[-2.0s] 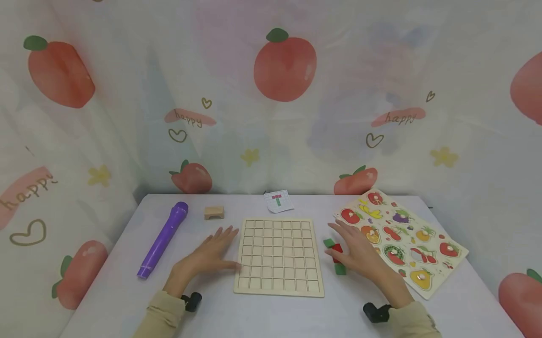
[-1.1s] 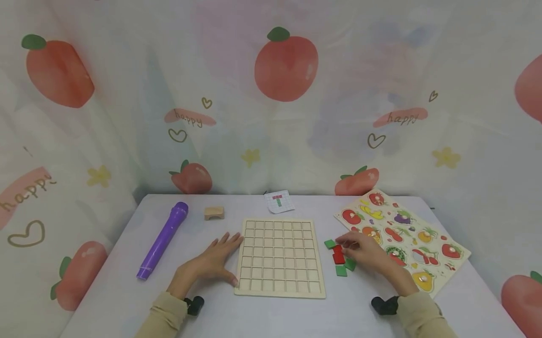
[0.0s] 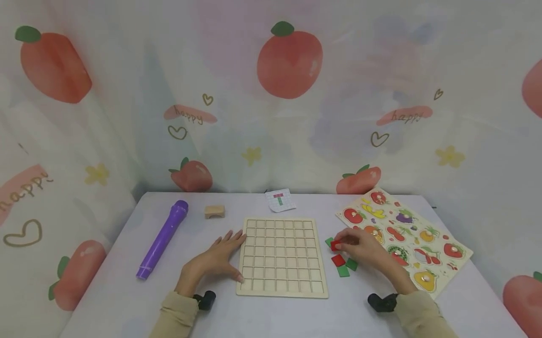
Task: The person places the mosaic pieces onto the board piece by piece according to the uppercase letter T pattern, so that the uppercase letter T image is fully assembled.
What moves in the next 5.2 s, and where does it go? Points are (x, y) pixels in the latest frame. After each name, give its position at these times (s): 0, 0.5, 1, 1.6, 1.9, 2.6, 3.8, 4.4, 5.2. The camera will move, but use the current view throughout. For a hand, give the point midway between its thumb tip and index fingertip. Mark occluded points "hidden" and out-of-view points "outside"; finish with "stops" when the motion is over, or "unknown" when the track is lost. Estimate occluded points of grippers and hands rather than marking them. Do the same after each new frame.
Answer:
red square tile: (335, 245) (314, 235) (296, 229) (279, 228) (272, 228) stops
right hand: (344, 243) (323, 231) (307, 225) (290, 226) (284, 228) (281, 231) (293, 233) (315, 242) (343, 252)

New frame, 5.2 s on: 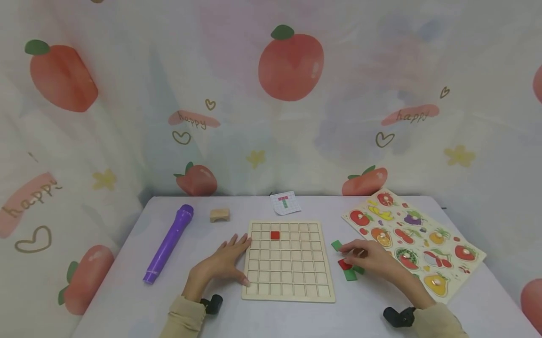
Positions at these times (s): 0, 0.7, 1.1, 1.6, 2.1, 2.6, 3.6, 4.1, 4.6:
red square tile: (345, 264) (344, 264) (343, 261) (341, 258) (332, 251) (318, 242) (288, 235) stops
right hand: (350, 255) (353, 261) (351, 261) (349, 259) (341, 252) (326, 243) (298, 235) stops

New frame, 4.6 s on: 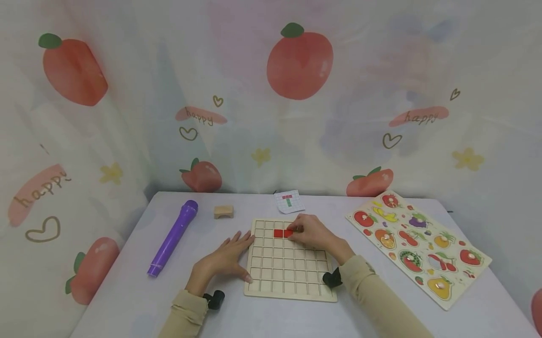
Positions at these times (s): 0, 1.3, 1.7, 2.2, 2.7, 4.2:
red square tile: (346, 266) (346, 266) (346, 266) (347, 265) (344, 263) (311, 240)
right hand: (297, 234) (329, 246) (343, 253) (354, 260) (353, 262) (320, 241)

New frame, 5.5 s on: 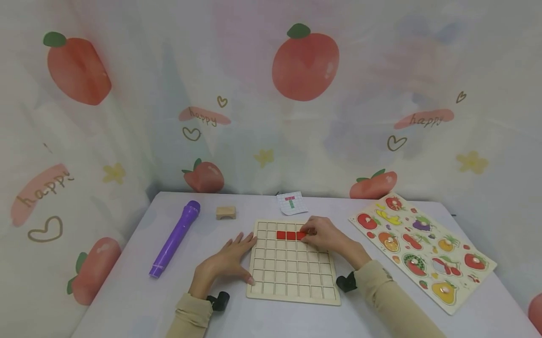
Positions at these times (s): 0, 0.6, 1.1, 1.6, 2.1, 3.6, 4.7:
green square tile: (344, 248) (344, 248) (344, 248) (344, 248) (344, 248) (336, 239) (304, 239)
right hand: (310, 236) (314, 234) (328, 235) (342, 235) (351, 244) (344, 240) (311, 241)

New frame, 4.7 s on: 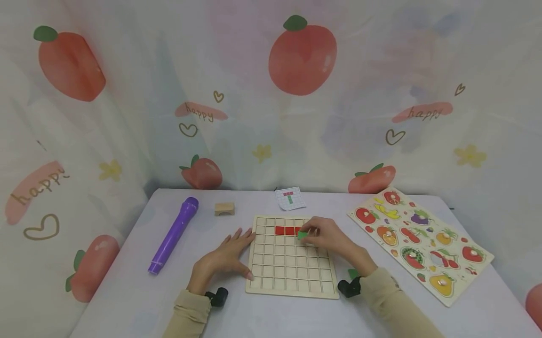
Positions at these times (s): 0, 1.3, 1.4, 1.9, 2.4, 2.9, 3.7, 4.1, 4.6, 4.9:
green square tile: (302, 235) (290, 240) stops
green square tile: (354, 273) (354, 273) (354, 273) (354, 273) (354, 273) (354, 273) (355, 274) (351, 272) (333, 265) (322, 260)
right hand: (309, 236) (299, 240) (300, 240) (316, 245) (336, 257) (354, 268) (359, 275) (355, 272) (339, 265) (329, 260)

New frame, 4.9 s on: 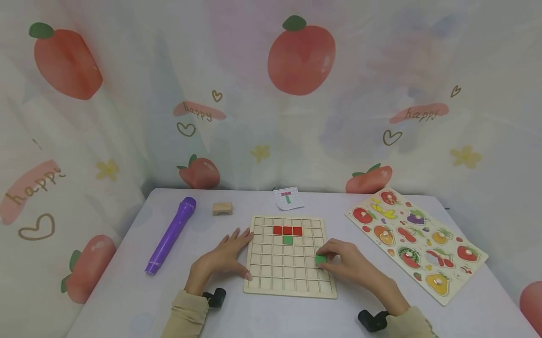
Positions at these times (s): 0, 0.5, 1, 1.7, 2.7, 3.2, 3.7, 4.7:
green square tile: (320, 260) (303, 251) (295, 248) (288, 249) stops
right hand: (327, 260) (309, 251) (300, 249) (296, 249) (317, 250) (341, 255) (361, 259) (365, 263)

